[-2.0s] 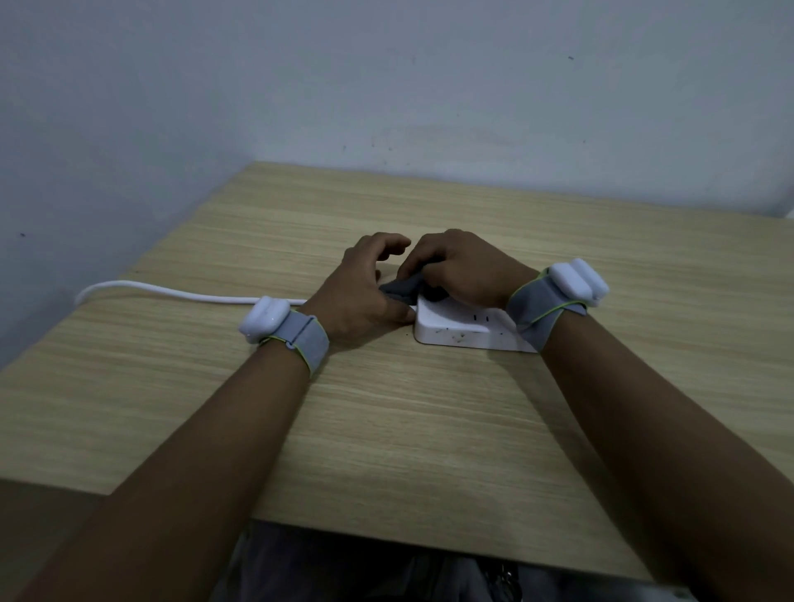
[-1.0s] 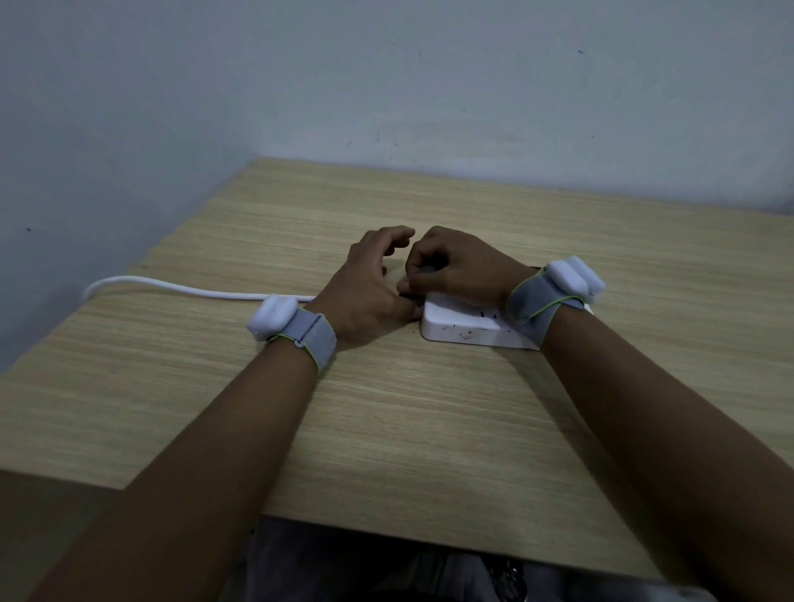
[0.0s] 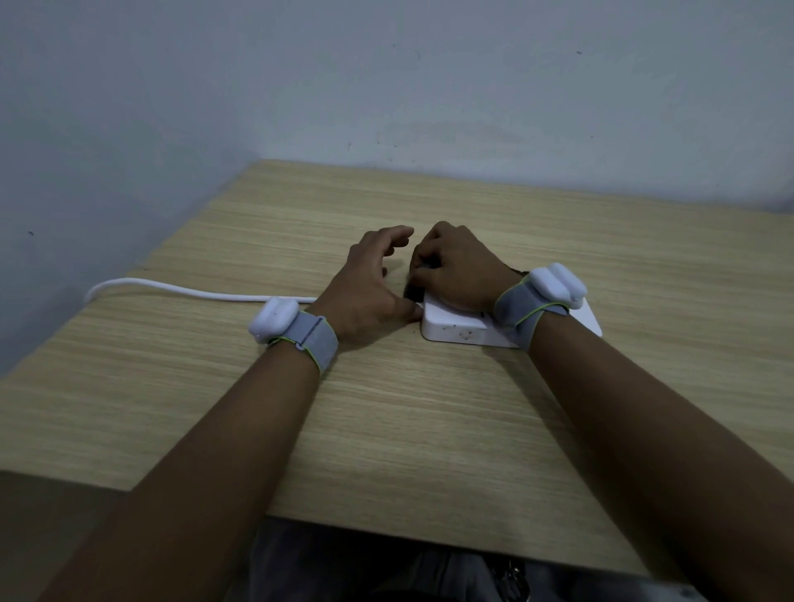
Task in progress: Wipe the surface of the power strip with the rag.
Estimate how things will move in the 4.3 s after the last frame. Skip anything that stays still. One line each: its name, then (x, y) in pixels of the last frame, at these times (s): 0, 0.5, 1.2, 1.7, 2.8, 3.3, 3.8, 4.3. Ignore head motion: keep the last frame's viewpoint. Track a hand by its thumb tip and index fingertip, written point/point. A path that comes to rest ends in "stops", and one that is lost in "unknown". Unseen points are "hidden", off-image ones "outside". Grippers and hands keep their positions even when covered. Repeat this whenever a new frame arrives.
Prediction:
gray and yellow rag: (414, 290) (417, 288) (438, 275) (520, 278) (628, 362) (613, 361) (618, 363) (622, 370)
left hand: (422, 313)/(409, 230) (422, 312)/(409, 229) (452, 294)/(430, 242) (503, 293)/(500, 259) (573, 300)/(578, 287) stops
right hand: (412, 275)/(413, 283) (417, 266)/(416, 278) (444, 252)/(447, 275) (528, 258)/(529, 279) (608, 300)/(588, 279) (601, 283)/(590, 274) (604, 294)/(590, 288) (601, 297)/(591, 293)

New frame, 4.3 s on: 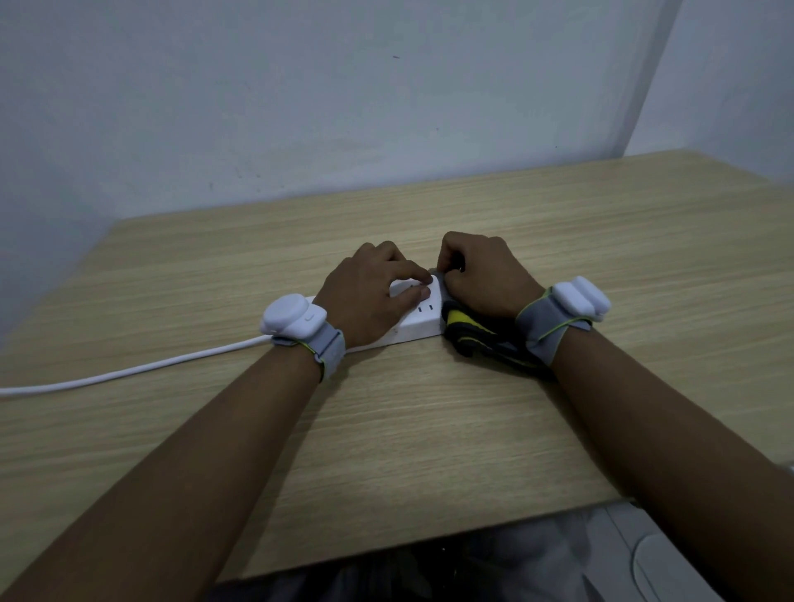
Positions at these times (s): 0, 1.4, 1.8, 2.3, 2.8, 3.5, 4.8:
gray and yellow rag: (486, 335) (494, 341) (495, 345) (494, 358) (456, 367) (356, 394) (361, 390)
left hand: (428, 283)/(431, 275) (427, 284)/(431, 274) (427, 283)/(432, 274) (396, 274)/(405, 262) (324, 290)/(338, 290) (285, 264)/(322, 281) (263, 243)/(322, 271)
right hand: (453, 275)/(443, 274) (454, 284)/(442, 283) (457, 287)/(450, 287) (463, 330)/(443, 296) (428, 334)/(430, 298) (339, 350)/(336, 314) (324, 350)/(333, 311)

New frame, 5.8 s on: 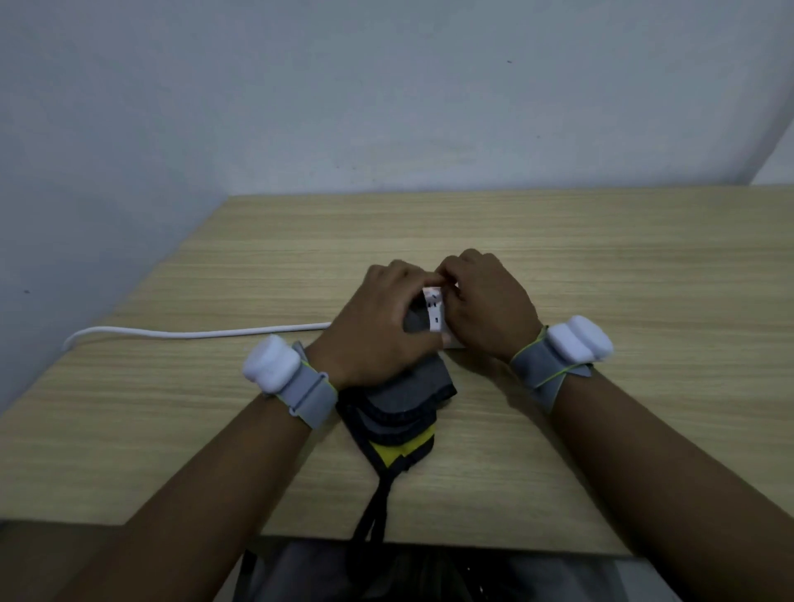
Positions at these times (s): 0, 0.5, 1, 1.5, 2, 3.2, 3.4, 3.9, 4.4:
gray and yellow rag: (399, 397) (345, 358) (380, 379) (405, 383) (396, 390) (373, 410) (356, 383) (370, 372) (364, 377)
left hand: (447, 335)/(445, 284) (361, 305)/(368, 287) (361, 302)/(358, 303) (372, 339)/(366, 313) (382, 322)/(366, 309) (370, 334)/(360, 323) (368, 311)/(361, 303) (370, 291)/(369, 290) (358, 323)/(370, 302)
right hand: (448, 289)/(442, 283) (448, 287)/(440, 289) (405, 337)/(416, 286) (415, 332)/(418, 284) stops

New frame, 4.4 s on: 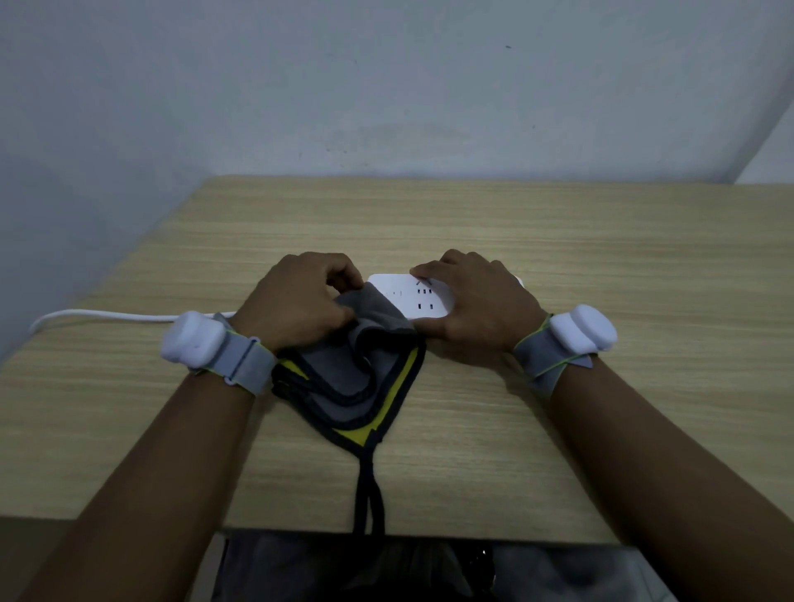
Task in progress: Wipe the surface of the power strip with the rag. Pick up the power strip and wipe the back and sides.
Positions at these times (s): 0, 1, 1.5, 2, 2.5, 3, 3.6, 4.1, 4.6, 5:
white power strip: (439, 303) (439, 303) (439, 303) (439, 303) (439, 303) (445, 269) (422, 239) (411, 232) (407, 237) (416, 245)
gray and yellow rag: (357, 365) (371, 344) (373, 335) (436, 283) (550, 266) (588, 262) (530, 223) (485, 177) (469, 176) (463, 197)
left hand: (352, 309)/(366, 288) (357, 306)/(356, 299) (351, 291)/(353, 282) (426, 241)/(420, 205) (452, 312)/(445, 266) (422, 283)/(424, 252) (370, 220)/(399, 240) (362, 218)/(393, 245) (370, 215)/(407, 246) (376, 225)/(400, 264)
right hand: (407, 321)/(412, 274) (412, 320)/(410, 273) (410, 317)/(411, 266) (476, 205)/(460, 244) (578, 223)/(601, 220) (638, 204)/(646, 201) (540, 204)/(561, 160) (468, 228)/(464, 170) (441, 228)/(441, 175) (458, 219)/(466, 165)

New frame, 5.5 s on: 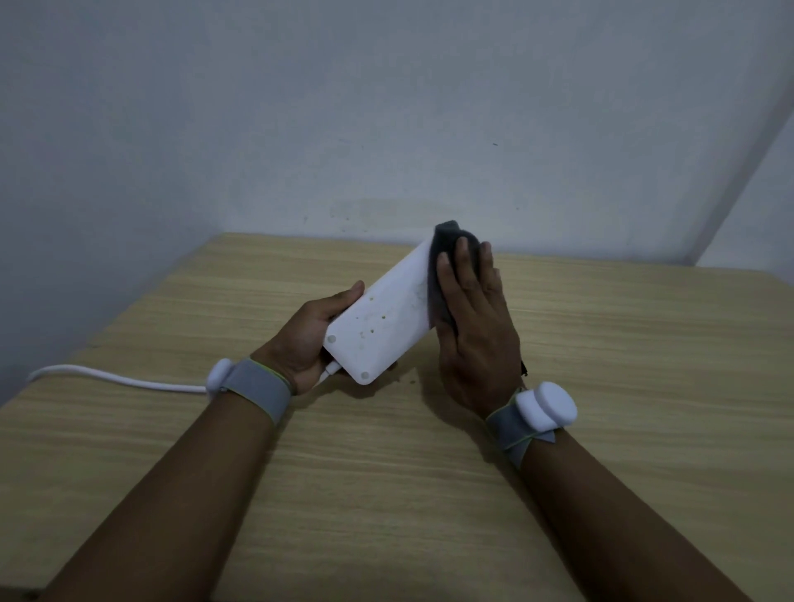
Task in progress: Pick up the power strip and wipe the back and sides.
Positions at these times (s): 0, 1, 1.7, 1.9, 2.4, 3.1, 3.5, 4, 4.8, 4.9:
white power strip: (401, 304) (381, 276) (393, 285) (394, 271) (383, 260) (333, 246) (390, 278) (387, 274) (429, 305) (430, 305)
gray and yellow rag: (452, 269) (423, 289) (426, 287) (395, 303) (401, 297) (357, 322) (425, 304) (414, 317) (484, 293) (485, 281)
left hand: (361, 286)/(393, 317) (336, 275)/(381, 285) (346, 280)/(389, 290) (334, 271)/(386, 286) (324, 256)/(386, 279) (318, 265)/(347, 261) (368, 292)/(388, 301) (365, 291)/(378, 299) (413, 327)/(406, 322) (416, 329)/(409, 321)
right hand: (438, 305)/(441, 255) (388, 342)/(380, 298) (383, 334)/(383, 282) (363, 365)/(345, 316) (369, 357)/(350, 308) (368, 377)/(347, 321) (421, 313)/(439, 255) (418, 316)/(438, 259) (489, 278)/(494, 233) (483, 279)/(485, 234)

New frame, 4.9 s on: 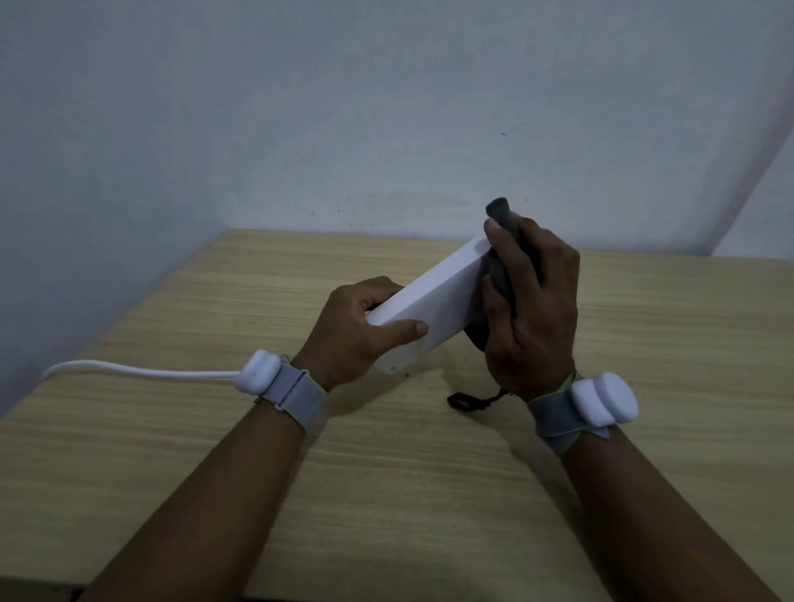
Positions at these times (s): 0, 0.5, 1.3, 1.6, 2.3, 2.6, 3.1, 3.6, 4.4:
white power strip: (439, 299) (435, 295) (436, 298) (425, 264) (371, 231) (371, 231) (427, 267) (446, 293) (438, 310)
gray and yellow rag: (496, 273) (513, 263) (511, 269) (479, 292) (386, 364) (398, 371) (422, 375) (516, 291) (486, 291)
left hand: (426, 324)/(418, 315) (431, 314)/(422, 301) (428, 317)/(422, 296) (408, 289)/(400, 287) (357, 257)/(356, 267) (356, 258)/(354, 273) (409, 299)/(399, 287) (425, 322)/(416, 301) (427, 326)/(420, 296)
right hand: (494, 271)/(496, 225) (452, 290)/(455, 249) (478, 279)/(480, 236) (496, 271)/(515, 227) (407, 310)/(393, 286) (416, 307)/(392, 305) (453, 295)/(432, 294) (555, 255)/(533, 236) (480, 305)/(471, 281)

